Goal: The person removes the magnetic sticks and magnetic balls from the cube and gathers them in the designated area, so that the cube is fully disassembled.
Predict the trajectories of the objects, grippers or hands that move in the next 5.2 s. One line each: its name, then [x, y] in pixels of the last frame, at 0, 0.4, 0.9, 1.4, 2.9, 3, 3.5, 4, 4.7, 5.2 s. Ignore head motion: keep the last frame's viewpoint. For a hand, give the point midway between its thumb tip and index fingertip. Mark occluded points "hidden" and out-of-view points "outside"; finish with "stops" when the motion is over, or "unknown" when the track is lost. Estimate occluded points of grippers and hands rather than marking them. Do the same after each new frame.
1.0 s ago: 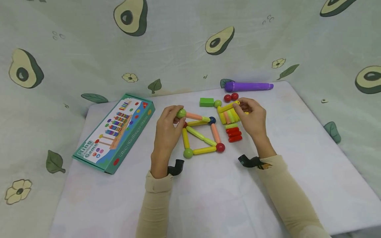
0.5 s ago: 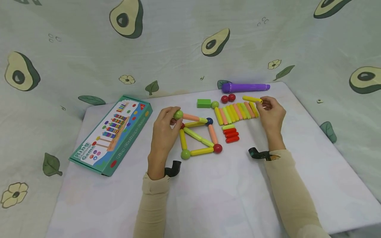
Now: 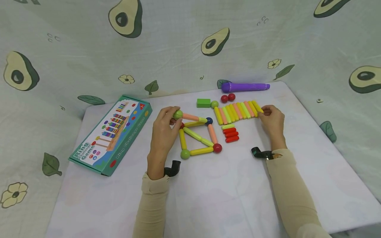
short lime magnetic stick: [203, 120] [203, 120] [202, 120] [200, 127] [235, 144] stops
long pink magnetic stick: [190, 117] [190, 117] [190, 117] [190, 117] [190, 117] [190, 117] [190, 117] [192, 116] [200, 116] [248, 97]
right hand: [265, 109] [257, 103] [206, 118] [203, 125] [238, 147] [238, 146] [233, 142] [204, 116] [210, 119] [257, 101]

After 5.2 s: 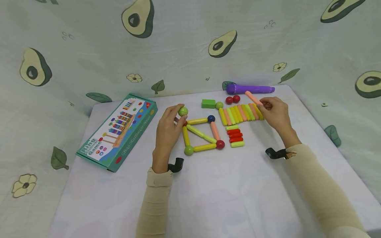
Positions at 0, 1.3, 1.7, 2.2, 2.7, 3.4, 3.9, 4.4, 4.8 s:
long pink magnetic stick: [254, 99] [264, 107] [267, 110] stops
green magnetic ball: [183, 111] [183, 112] [184, 113] [181, 121] [213, 102] [244, 97] [242, 97] [246, 99] [249, 100]
magnetic stick-and-ball frame: [196, 132] [196, 132] [196, 132] [189, 138] [196, 131] stops
left hand: [186, 110] [184, 110] [186, 115] [183, 119] [186, 117] stops
right hand: [262, 103] [267, 109] [208, 112] [179, 123] [212, 103] [246, 97] [244, 96] [238, 98] [197, 116]

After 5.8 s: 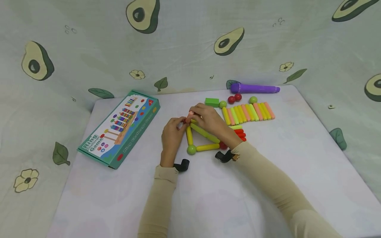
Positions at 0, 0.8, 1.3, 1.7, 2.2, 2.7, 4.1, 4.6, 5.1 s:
long pink magnetic stick: [190, 116] [268, 102] [278, 110] stops
red magnetic ball: [223, 145] [223, 145] [223, 145] [223, 145] [223, 145] [222, 148] [216, 153] [217, 152] [220, 159]
short lime magnetic stick: [214, 139] [214, 139] [214, 139] [214, 139] [214, 139] [211, 144] [208, 150] [209, 149] [212, 153]
long yellow magnetic stick: [208, 147] [208, 147] [208, 147] [208, 147] [208, 147] [207, 154] [203, 156] stops
long pink magnetic stick: [220, 131] [220, 131] [220, 131] [220, 131] [220, 131] [216, 135] [211, 138] stops
magnetic stick-and-ball frame: [199, 131] [199, 131] [199, 131] [199, 131] [200, 132] [194, 138] [187, 137] stops
left hand: [187, 121] [187, 121] [187, 121] [187, 121] [193, 137] [184, 150] [211, 153] stops
right hand: [190, 115] [277, 105] [286, 113] [283, 112] [246, 132] [225, 148] [216, 157] [217, 154] [219, 162]

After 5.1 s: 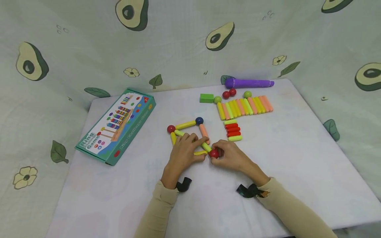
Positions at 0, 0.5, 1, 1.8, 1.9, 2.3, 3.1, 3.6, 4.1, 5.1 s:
red magnetic ball: [214, 153] [212, 152] [214, 152] [226, 140] [232, 134] [253, 126] [249, 145] [252, 141] [257, 111] [241, 91]
short lime magnetic stick: [207, 147] [206, 144] [207, 143] [222, 135] [233, 127] [245, 120] [235, 143] stops
left hand: [208, 148] [207, 144] [200, 139] [177, 132] [172, 131] [169, 131] stops
right hand: [213, 157] [211, 155] [213, 155] [226, 139] [232, 133] [247, 126] [241, 146] [247, 138] [259, 111] [244, 90]

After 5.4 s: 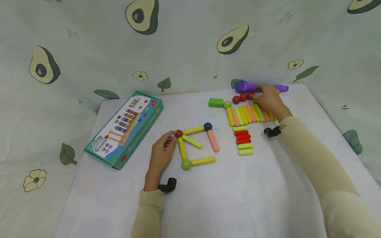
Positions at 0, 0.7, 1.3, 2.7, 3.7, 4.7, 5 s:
long yellow magnetic stick: [203, 161] [203, 161] [202, 162] [230, 119] [224, 117] [224, 121] [224, 121]
left hand: [176, 136] [179, 142] [188, 163] stops
right hand: [256, 92] [220, 146] [209, 164] [236, 125] [228, 119] [217, 143] [216, 144]

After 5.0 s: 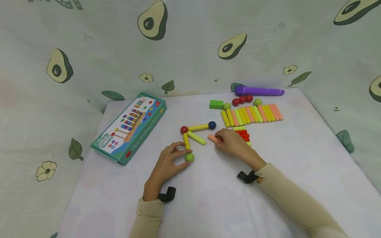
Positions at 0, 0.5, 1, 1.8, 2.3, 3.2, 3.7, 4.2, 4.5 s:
long pink magnetic stick: [214, 139] [227, 124] [221, 133] [222, 127] [224, 111] [219, 127] [224, 119] [221, 120] [221, 120]
right hand: [216, 141] [228, 126] [224, 119] [226, 128] [226, 110] [225, 120] [225, 120] [231, 124] [234, 128]

